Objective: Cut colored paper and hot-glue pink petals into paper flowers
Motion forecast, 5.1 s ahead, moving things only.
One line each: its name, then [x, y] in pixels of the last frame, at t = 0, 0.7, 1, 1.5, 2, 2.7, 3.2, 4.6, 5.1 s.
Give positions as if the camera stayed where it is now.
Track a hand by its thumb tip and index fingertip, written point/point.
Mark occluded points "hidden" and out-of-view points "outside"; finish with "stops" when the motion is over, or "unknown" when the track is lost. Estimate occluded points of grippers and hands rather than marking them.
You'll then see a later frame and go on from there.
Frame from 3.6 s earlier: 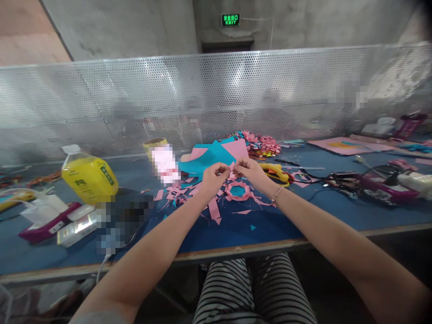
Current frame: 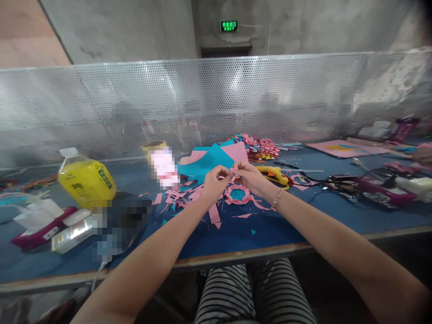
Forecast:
yellow hot glue gun: [273, 172] [273, 172] [273, 172] [273, 172] [273, 171] [263, 152] [254, 151] [254, 150] [264, 147]
right hand: [232, 171]/[237, 171] [234, 171]/[238, 171] [235, 170]/[238, 171] [234, 172]/[236, 170] [269, 173]/[279, 175] [262, 162]/[265, 154] [253, 160]/[258, 147] [257, 159]/[258, 148] [264, 158]/[271, 148]

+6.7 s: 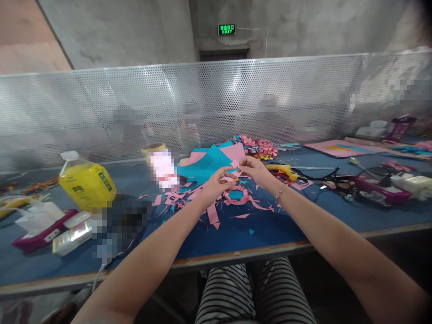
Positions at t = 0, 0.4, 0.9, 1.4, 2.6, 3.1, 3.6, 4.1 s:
small pink paper petal: [236, 165] [236, 165] [240, 165] [243, 165] [245, 163] [239, 173] [235, 173] [235, 174]
pink paper flower with teal center: [236, 194] [236, 194] [236, 194] [237, 195] [229, 177] [223, 167] stops
left hand: [237, 183]/[235, 169] [237, 182]/[234, 169] [230, 180]/[230, 177] [231, 191]/[231, 190] [225, 176]/[220, 176] [221, 168]/[215, 169] stops
right hand: [238, 168]/[241, 166] [237, 167]/[241, 168] [241, 165]/[244, 165] [244, 163]/[249, 163] [248, 161]/[253, 161] [238, 175]/[244, 172] [235, 179]/[240, 176] [236, 179]/[239, 172]

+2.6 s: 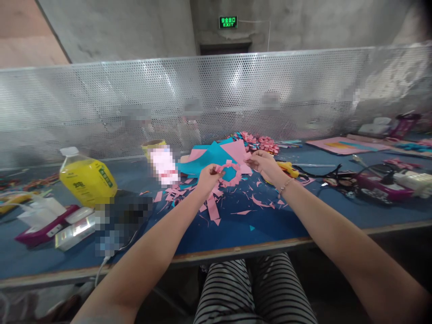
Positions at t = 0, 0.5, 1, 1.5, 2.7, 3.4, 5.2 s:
small pink paper petal: [246, 160] [239, 170] [236, 170] [235, 170] [234, 170] [235, 167] hidden
pink paper flower with teal center: [229, 174] [223, 164] stops
left hand: [225, 173]/[221, 172] [221, 165]/[215, 165] [223, 165]/[216, 167] [222, 165]/[215, 168] [222, 166]/[215, 169] [222, 166]/[216, 168] [225, 168]/[218, 167]
right hand: [248, 158]/[254, 157] [238, 171]/[245, 169] [235, 175]/[240, 173] [236, 176]/[239, 168] [235, 174]/[237, 167] [236, 174]/[239, 167] [234, 172]/[237, 163]

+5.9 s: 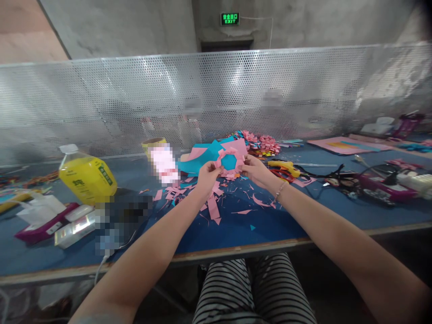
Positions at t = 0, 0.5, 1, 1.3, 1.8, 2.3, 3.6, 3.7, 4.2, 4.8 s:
pink paper flower with teal center: [229, 162] [225, 160] [227, 161] [228, 161] [228, 161] [228, 161] [231, 185] stops
left hand: [225, 167]/[220, 168] [223, 165]/[216, 168] [224, 166]/[217, 169] [224, 166]/[219, 168] [228, 170]/[220, 168] [225, 168]/[218, 165] [215, 182]/[215, 181] [213, 182]/[213, 178] [212, 179]/[213, 171] [213, 183]/[217, 186]
right hand: [237, 168]/[238, 160] [242, 158]/[243, 159] [235, 165]/[240, 165] [235, 167]/[240, 167] [235, 167]/[238, 167] [235, 170]/[236, 169] [240, 187]/[239, 182] [240, 189]/[240, 184] [245, 177]/[244, 175] [243, 175]/[239, 174]

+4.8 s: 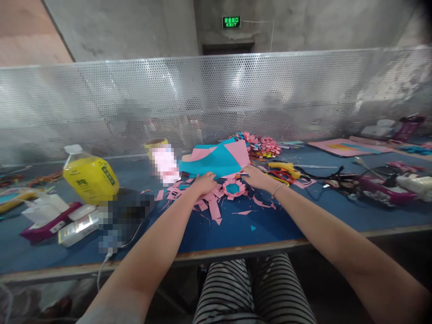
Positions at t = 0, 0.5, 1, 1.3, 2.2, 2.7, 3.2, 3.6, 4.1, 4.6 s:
left hand: [214, 184]/[217, 187] [214, 177]/[212, 183] [212, 179]/[211, 177] [213, 180]/[210, 180] unknown
right hand: [243, 176]/[239, 175] [243, 176]/[241, 174] [243, 177]/[240, 176] [243, 176]/[240, 176] [247, 178]/[245, 177] [246, 175]/[244, 173] [244, 174]/[241, 169] [243, 173]/[241, 166] [239, 173]/[234, 173] [230, 176]/[228, 179]

